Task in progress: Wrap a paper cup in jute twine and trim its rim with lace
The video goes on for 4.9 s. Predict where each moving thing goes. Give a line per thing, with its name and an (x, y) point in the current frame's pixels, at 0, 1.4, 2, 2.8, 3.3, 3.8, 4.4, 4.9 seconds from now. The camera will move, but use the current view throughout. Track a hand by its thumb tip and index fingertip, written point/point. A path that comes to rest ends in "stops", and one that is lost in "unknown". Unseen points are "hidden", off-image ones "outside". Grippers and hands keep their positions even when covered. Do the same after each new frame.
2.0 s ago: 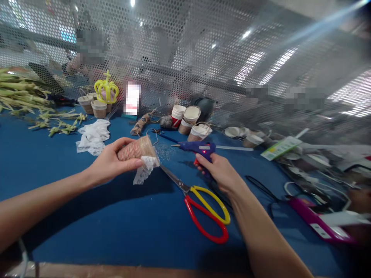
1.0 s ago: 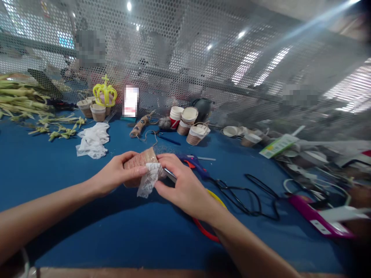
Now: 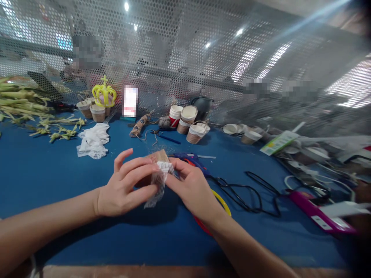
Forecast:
jute-wrapped paper cup: (152, 168) (139, 186) (137, 191) (146, 178) (146, 173) (147, 174) (150, 172) (151, 174)
white lace strip: (161, 178) (144, 169) (144, 176) (157, 169) (156, 165) (157, 168) (157, 160) (158, 165)
left hand: (147, 182)/(158, 190) (143, 160)/(139, 159) (146, 166)/(140, 167) (150, 186)/(157, 179) (156, 188)/(151, 176) (155, 193)/(150, 165) (156, 183)/(154, 168) (158, 194)/(147, 166)
right hand: (162, 174)/(160, 173) (151, 196)/(164, 199) (150, 201)/(162, 203) (156, 190)/(159, 184) (159, 176)/(160, 169) (155, 181)/(158, 173) (159, 176)/(163, 158) (157, 182)/(160, 176)

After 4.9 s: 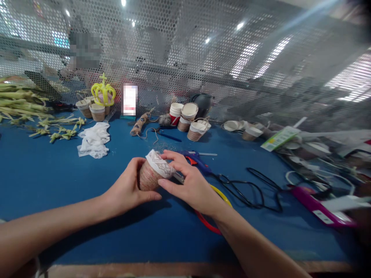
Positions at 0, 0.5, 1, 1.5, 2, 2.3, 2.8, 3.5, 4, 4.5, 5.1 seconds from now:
jute-wrapped paper cup: (154, 173) (151, 178) (151, 174) (152, 176) (149, 169) (146, 161) (144, 161) (145, 162) (143, 160) (149, 165) (146, 161)
white lace strip: (160, 164) (157, 174) (165, 184) (163, 177) (162, 173) (158, 162) (161, 166) (158, 159) (157, 158) (159, 180) (163, 172)
left hand: (161, 193)/(149, 165) (147, 164)/(143, 164) (150, 181)/(149, 169) (151, 169)/(159, 171) (150, 167)/(155, 162) (149, 161)/(148, 153) (148, 160)/(148, 153) (146, 154)/(149, 158) (145, 152)/(147, 157) (156, 176)/(146, 155) (152, 173)/(142, 155)
right hand: (160, 180)/(162, 175) (158, 187)/(162, 189) (160, 182)/(166, 179) (164, 181)/(160, 170) (167, 178)/(164, 163) (165, 169)/(167, 170) (165, 173)/(170, 179) (156, 173)/(161, 181) (162, 168)/(165, 162) (160, 172)/(161, 175) (198, 137)/(197, 144)

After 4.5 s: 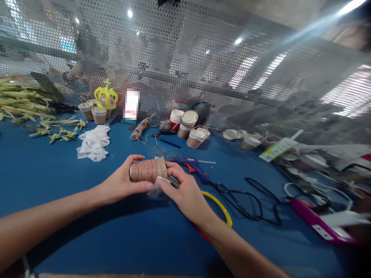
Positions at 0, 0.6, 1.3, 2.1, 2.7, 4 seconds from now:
jute-wrapped paper cup: (148, 171) (145, 166) (144, 162) (147, 164) (142, 156) (144, 160)
white lace strip: (157, 187) (162, 179) (160, 175) (162, 181) (157, 171) (158, 177)
blue hot glue gun: (192, 164) (192, 164) (192, 164) (196, 153) (204, 170) (204, 166)
left hand: (154, 183)/(145, 160) (150, 179)/(141, 160) (147, 175)/(138, 153) (148, 176)/(142, 152) (144, 164)/(137, 148) (146, 169)/(139, 151)
right hand: (158, 178)/(159, 181) (198, 145)/(196, 152) (195, 153)/(203, 159) (195, 165)/(196, 163) (188, 179)/(191, 185) (188, 176)/(206, 192)

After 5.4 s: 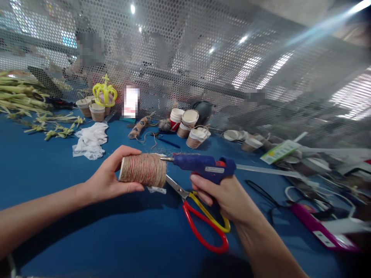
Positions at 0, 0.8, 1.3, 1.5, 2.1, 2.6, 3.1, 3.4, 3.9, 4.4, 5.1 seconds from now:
jute-wrapped paper cup: (144, 170) (144, 170) (143, 168) (141, 165) (143, 167) (142, 166) (143, 167) (145, 170) (142, 165) (141, 163) (144, 171)
white lace strip: (157, 190) (154, 198) (154, 194) (154, 191) (154, 193) (154, 192) (154, 192) (155, 198) (156, 193) (155, 186) (156, 196)
left hand: (142, 186)/(140, 155) (142, 186)/(143, 155) (141, 183)/(138, 154) (141, 179)/(137, 152) (142, 181)/(139, 153) (142, 181)/(138, 153) (142, 183)/(139, 154) (142, 188)/(141, 156) (143, 181)/(137, 153) (142, 174)/(135, 152) (143, 187)/(140, 156)
right hand: (189, 175)/(196, 189) (190, 176)/(208, 197) (189, 177)/(210, 199) (187, 179)/(210, 200) (191, 175)/(209, 196) (191, 176)/(212, 201) (193, 174)/(195, 186) (190, 174)/(190, 185) (188, 178)/(193, 191) (187, 182)/(195, 195) (189, 175)/(192, 188)

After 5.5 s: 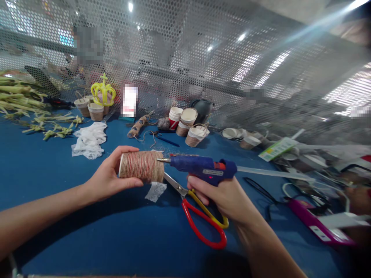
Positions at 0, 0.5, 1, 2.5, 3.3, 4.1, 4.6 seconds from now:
jute-wrapped paper cup: (142, 166) (138, 160) (142, 166) (144, 168) (143, 168) (138, 158) (136, 157)
white lace strip: (155, 192) (153, 180) (155, 191) (155, 191) (156, 195) (155, 178) (152, 177)
blue hot glue gun: (203, 167) (198, 174) (203, 167) (201, 167) (202, 164) (203, 152) (188, 163)
left hand: (143, 180)/(137, 153) (140, 169)/(132, 152) (143, 182)/(135, 154) (142, 184)/(141, 155) (141, 184)/(141, 154) (139, 172)/(131, 147) (137, 168)/(130, 148)
right hand: (186, 175)/(192, 188) (182, 182)/(190, 193) (186, 176)/(191, 187) (185, 176)/(189, 187) (186, 173)/(189, 188) (192, 160)/(193, 164) (186, 164)/(195, 170)

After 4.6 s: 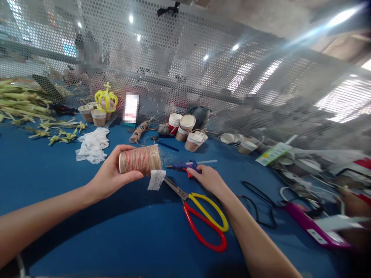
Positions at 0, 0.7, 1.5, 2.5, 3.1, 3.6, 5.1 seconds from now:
jute-wrapped paper cup: (140, 161) (142, 167) (149, 173) (141, 187) (143, 200) (149, 184) (146, 195)
white lace strip: (156, 180) (158, 173) (159, 172) (150, 178) (151, 180) (155, 180) (148, 178)
left hand: (142, 171)/(134, 152) (141, 162)/(140, 165) (143, 183)/(155, 185) (139, 166)/(135, 168) (140, 168)/(136, 171) (155, 204)/(152, 180) (142, 168)/(137, 169)
right hand: (186, 168)/(195, 174) (153, 186)/(152, 168) (152, 188)/(149, 176) (150, 198)/(148, 193) (155, 200)/(151, 196) (159, 194)/(156, 190) (158, 197)/(164, 201)

